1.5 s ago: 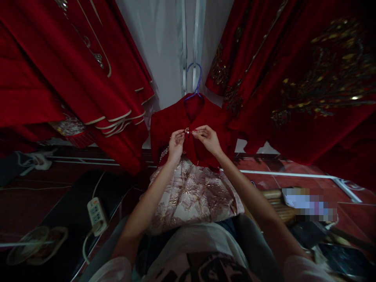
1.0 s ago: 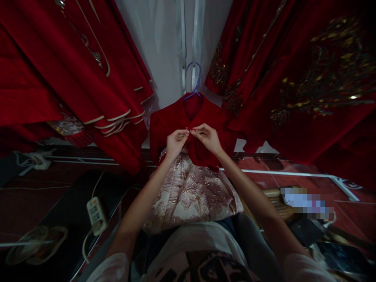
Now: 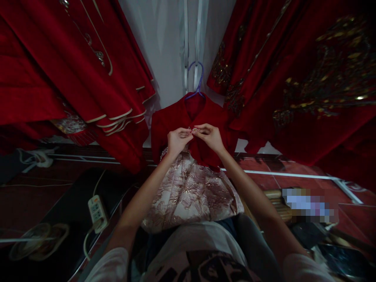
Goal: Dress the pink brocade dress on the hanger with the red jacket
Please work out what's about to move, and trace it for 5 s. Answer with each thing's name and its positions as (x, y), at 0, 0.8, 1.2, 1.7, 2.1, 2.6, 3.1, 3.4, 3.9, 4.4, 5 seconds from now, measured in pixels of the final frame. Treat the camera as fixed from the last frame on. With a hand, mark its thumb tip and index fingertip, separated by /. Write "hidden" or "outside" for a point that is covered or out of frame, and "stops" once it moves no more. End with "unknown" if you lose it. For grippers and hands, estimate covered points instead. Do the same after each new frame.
left hand: (193, 135)/(191, 132) (189, 135)/(194, 139) (185, 147)/(183, 145) (174, 145)/(173, 140) (176, 140)/(175, 138) (178, 142)/(177, 138) (177, 140)/(176, 138) (177, 141)/(177, 138) (175, 144)/(175, 140) (169, 159)/(170, 149) (172, 152)/(171, 149)
right hand: (194, 133)/(195, 128) (199, 147)/(200, 132) (194, 147)/(194, 142) (179, 143)/(179, 137) (180, 139)/(178, 134) (183, 140)/(181, 134) (181, 140)/(180, 134) (181, 139)/(179, 134) (182, 140)/(179, 138) (200, 155)/(197, 152) (191, 156)/(191, 155)

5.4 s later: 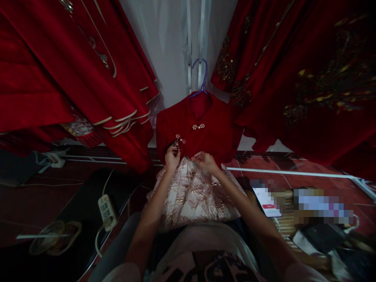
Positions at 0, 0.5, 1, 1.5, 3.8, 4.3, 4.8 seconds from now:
left hand: (179, 150)/(178, 149) (176, 153)/(177, 152) (178, 154)/(177, 152) (181, 156)/(180, 154) (177, 160)/(179, 161) (177, 159)/(179, 161) (188, 162)/(182, 152)
right hand: (193, 159)/(194, 158) (192, 161)/(193, 158) (181, 152)/(181, 151) (183, 152)/(183, 152) (265, 178)/(265, 175) unknown

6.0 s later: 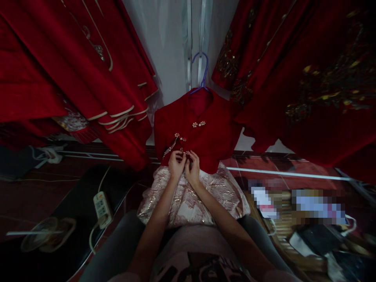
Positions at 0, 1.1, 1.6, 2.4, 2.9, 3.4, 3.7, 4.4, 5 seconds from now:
left hand: (185, 154)/(182, 153) (186, 158)/(186, 154) (184, 158)/(185, 155) (180, 162)/(181, 156) (180, 164)/(181, 157) (182, 162)/(182, 160) (182, 160)/(181, 158) (178, 139)/(178, 136) (179, 134)/(179, 135)
right hand: (190, 161)/(189, 153) (191, 163)/(193, 154) (190, 166)/(191, 155) (186, 170)/(185, 158) (187, 170)/(183, 164) (189, 170)/(188, 159) stops

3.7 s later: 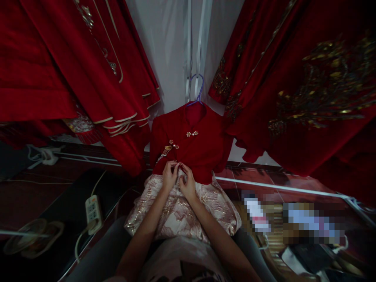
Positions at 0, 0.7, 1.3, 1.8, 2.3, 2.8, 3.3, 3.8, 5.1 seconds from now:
red jacket with floral clasps: (190, 142) (191, 142) (191, 142) (193, 142) (193, 143) (193, 143) (194, 137) (202, 129) (197, 147)
pink brocade dress: (183, 208) (183, 208) (183, 208) (183, 208) (183, 208) (183, 208) (183, 208) (183, 208) (188, 190)
left hand: (177, 166)/(177, 164) (174, 146)/(175, 143) (176, 140)/(176, 142) (195, 133)/(194, 132) (195, 135)/(196, 134) (194, 132)/(195, 130) (169, 121)/(168, 110) (162, 114)/(161, 117) (167, 121)/(169, 116)
right hand: (182, 177)/(183, 165) (183, 177)/(183, 165) (184, 176)/(182, 167) (184, 177)/(182, 168) (184, 177)/(183, 168) (184, 173)/(183, 166) (192, 130)/(208, 127) (221, 117)/(229, 116) (232, 122)/(231, 127)

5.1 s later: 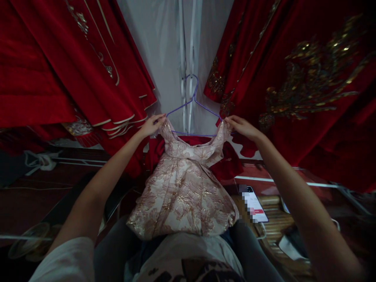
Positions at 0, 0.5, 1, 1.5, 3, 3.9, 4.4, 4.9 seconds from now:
red jacket with floral clasps: (193, 144) (193, 144) (193, 144) (193, 144) (193, 144) (193, 144) (171, 148) (156, 151)
left hand: (163, 121)/(165, 117) (159, 133)/(156, 137) (194, 143)/(192, 145) (190, 147)/(190, 149) (153, 123)/(154, 127) (159, 116)/(160, 121) unknown
right hand: (225, 119)/(224, 124) (235, 137)/(233, 138) (229, 128)/(227, 128) (246, 130)/(244, 126) (224, 117)/(227, 118) stops

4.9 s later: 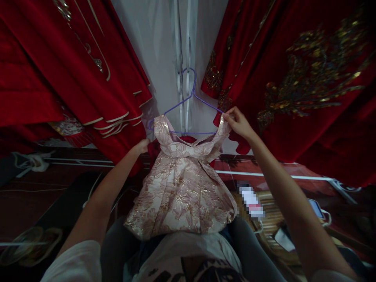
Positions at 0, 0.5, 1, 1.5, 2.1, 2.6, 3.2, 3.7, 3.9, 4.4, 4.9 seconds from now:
red jacket with floral clasps: (153, 150) (144, 134) (164, 135) (162, 132) (188, 119) (190, 124) (187, 135) stops
pink brocade dress: (184, 183) (184, 185) (184, 187) (181, 196) stops
left hand: (158, 137)/(157, 141) (144, 100)/(146, 104) (175, 124)/(170, 132) (156, 123)/(156, 127) (145, 124)/(144, 127) (166, 134)/(162, 135) (183, 139)/(184, 132) (182, 139)/(178, 134) (183, 140)/(181, 138) (184, 139)/(186, 138) (187, 139)/(187, 139)
right hand: (224, 114)/(227, 116) (224, 114)/(226, 115) (214, 110)/(226, 116) (191, 132)/(196, 132) (235, 121)/(235, 113) (232, 134)/(232, 126) (182, 129)/(186, 128) (187, 137)/(187, 131) (187, 137)/(188, 132) (188, 135)/(189, 132) (190, 136)/(188, 130)

